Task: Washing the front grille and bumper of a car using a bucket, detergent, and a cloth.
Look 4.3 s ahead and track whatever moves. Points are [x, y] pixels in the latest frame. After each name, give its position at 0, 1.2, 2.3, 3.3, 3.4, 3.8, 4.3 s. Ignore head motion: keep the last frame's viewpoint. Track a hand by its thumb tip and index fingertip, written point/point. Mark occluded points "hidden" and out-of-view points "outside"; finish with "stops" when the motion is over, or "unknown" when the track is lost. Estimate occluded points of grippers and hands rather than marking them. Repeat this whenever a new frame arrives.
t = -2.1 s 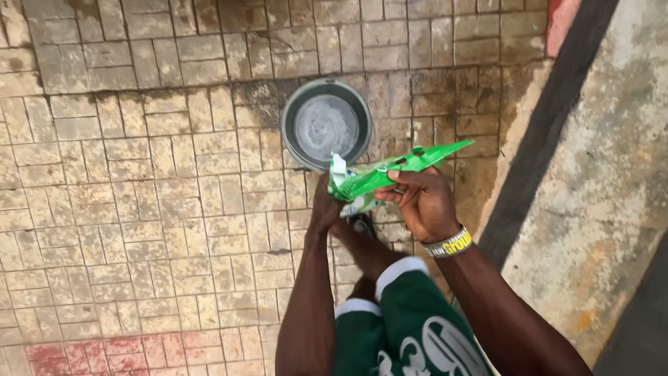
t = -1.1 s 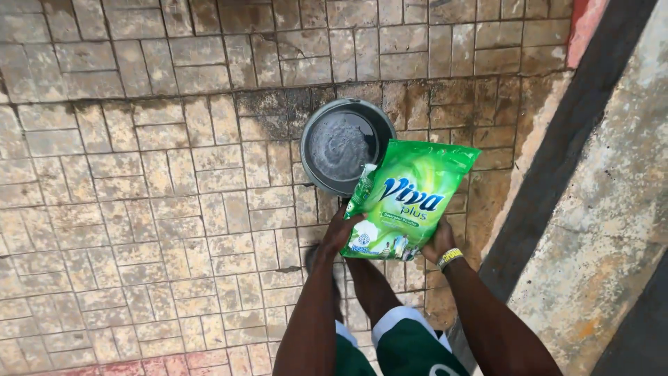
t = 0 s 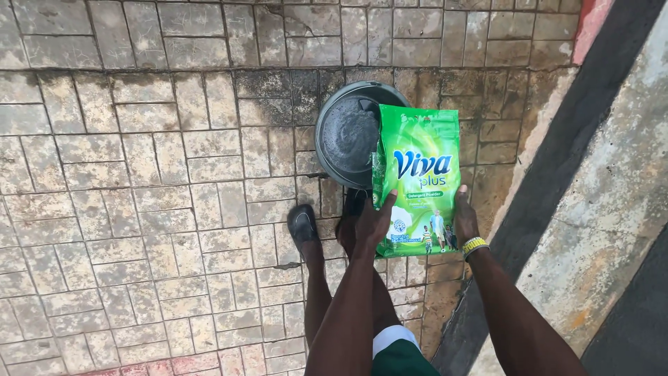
green Viva detergent bag: [417, 180] [413, 182] [459, 180] [460, 222] [468, 225] [526, 222] [664, 230]
left hand: [395, 193]/[378, 199] [393, 192]/[386, 193] [404, 217]/[403, 188] [456, 248]/[446, 241] [469, 245]/[455, 242] [535, 231]/[532, 226] [656, 214]/[656, 200]
right hand: [463, 187]/[446, 196] [460, 179]/[447, 203] [454, 199]/[460, 180] [453, 230]/[455, 217] [471, 235]/[473, 224] [587, 259]/[634, 238] outside

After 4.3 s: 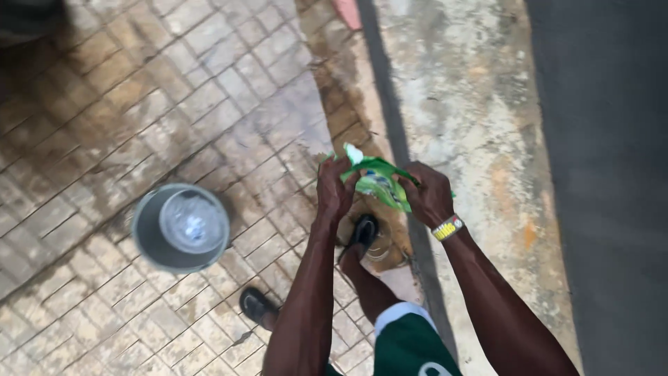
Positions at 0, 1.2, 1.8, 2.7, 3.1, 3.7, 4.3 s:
green Viva detergent bag: [378, 180] [530, 100] [531, 108] [531, 108] [531, 108] hidden hidden
left hand: [359, 173]/[354, 160] [518, 125]/[519, 94] [495, 124]/[488, 90] outside outside unknown
right hand: [396, 175]/[401, 177] [560, 98]/[567, 94] [535, 124]/[558, 112] outside outside outside unknown

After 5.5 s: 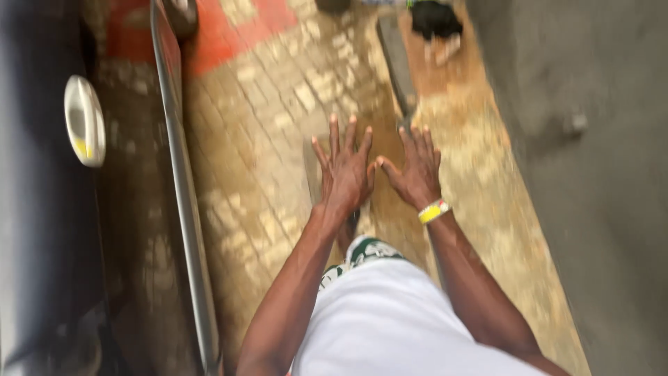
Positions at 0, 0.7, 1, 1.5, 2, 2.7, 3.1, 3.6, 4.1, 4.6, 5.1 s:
pale pink and orange cloth: [444, 49] [444, 49] [444, 49] [444, 49] [444, 49] [439, 49] [423, 47] outside outside outside outside
left hand: [376, 165]/[368, 129] outside outside outside outside [416, 19]/[424, 14] [415, 18]/[416, 18] outside outside [388, 3]/[389, 1] outside
right hand: [379, 160]/[403, 127] outside outside outside outside [416, 52]/[434, 47] [422, 52]/[423, 50] outside outside outside outside

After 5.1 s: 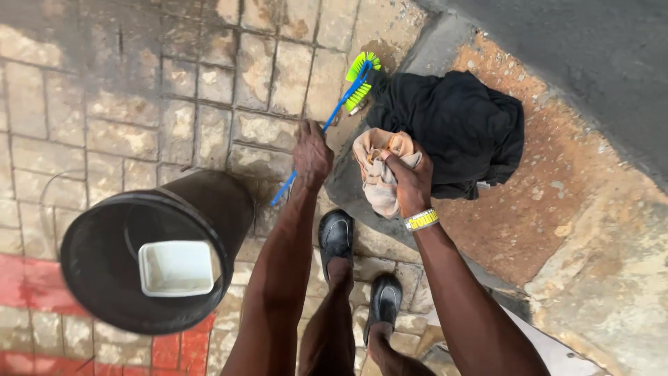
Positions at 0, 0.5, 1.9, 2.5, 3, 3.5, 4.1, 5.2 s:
pale pink and orange cloth: [382, 167] [356, 248] outside outside outside outside outside outside
blue brush with green bristles: [334, 115] [320, 197] outside outside outside outside outside outside
left hand: [322, 137]/[320, 129] [315, 230]/[318, 231] outside outside outside outside outside outside
right hand: [385, 151]/[389, 141] [326, 238]/[342, 223] outside outside outside outside outside outside

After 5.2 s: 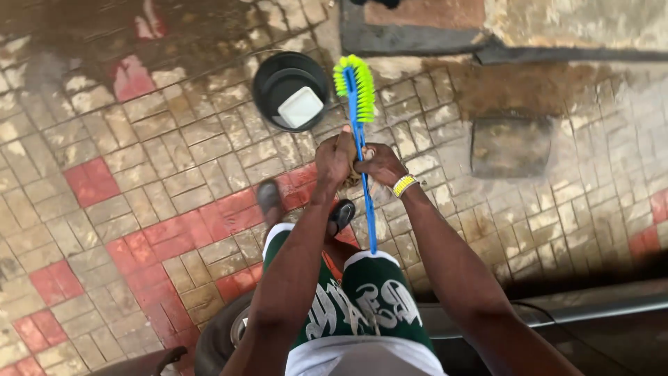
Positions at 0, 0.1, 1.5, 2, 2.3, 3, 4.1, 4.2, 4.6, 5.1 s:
pale pink and orange cloth: [368, 157] [382, 149] [365, 93] [475, 101] [583, 123] hidden outside outside outside outside
blue brush with green bristles: [359, 138] [376, 130] [369, 75] [483, 84] [597, 106] outside outside outside outside outside
brown cloth: [352, 169] [362, 156] [346, 93] [443, 93] [546, 111] outside outside outside outside outside
black bucket with white tub inside: [290, 91] [290, 91] [290, 99] [357, 108] [432, 108] outside outside outside outside outside
left hand: [346, 129]/[348, 149] [357, 134]/[356, 122] [305, 97]/[302, 105] [379, 114]/[372, 120] [461, 106]/[450, 112] outside outside outside outside outside
right hand: [358, 168]/[360, 157] [369, 157]/[372, 151] [353, 88]/[363, 90] [461, 97]/[467, 103] [576, 115]/[575, 124] outside outside outside outside outside

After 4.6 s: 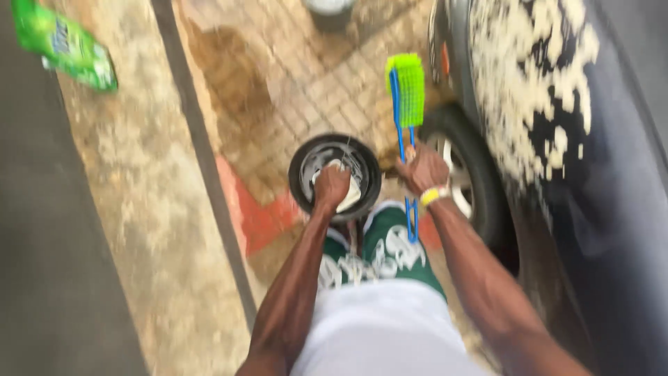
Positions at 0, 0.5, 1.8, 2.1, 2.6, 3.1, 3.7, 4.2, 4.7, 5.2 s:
pale pink and orange cloth: [409, 155] [415, 53] outside outside outside outside outside outside outside outside
blue brush with green bristles: [407, 134] [413, 36] outside outside outside outside outside outside outside outside
brown cloth: [390, 163] [390, 51] outside outside outside outside outside outside outside outside
black bucket with white tub inside: [335, 176] [327, 109] [332, 73] stops
left hand: [350, 176]/[342, 183] [337, 85]/[331, 96] [315, 25]/[313, 34] outside outside outside outside outside outside outside
right hand: [395, 160]/[407, 148] [401, 50]/[412, 53] outside outside outside outside outside outside outside outside

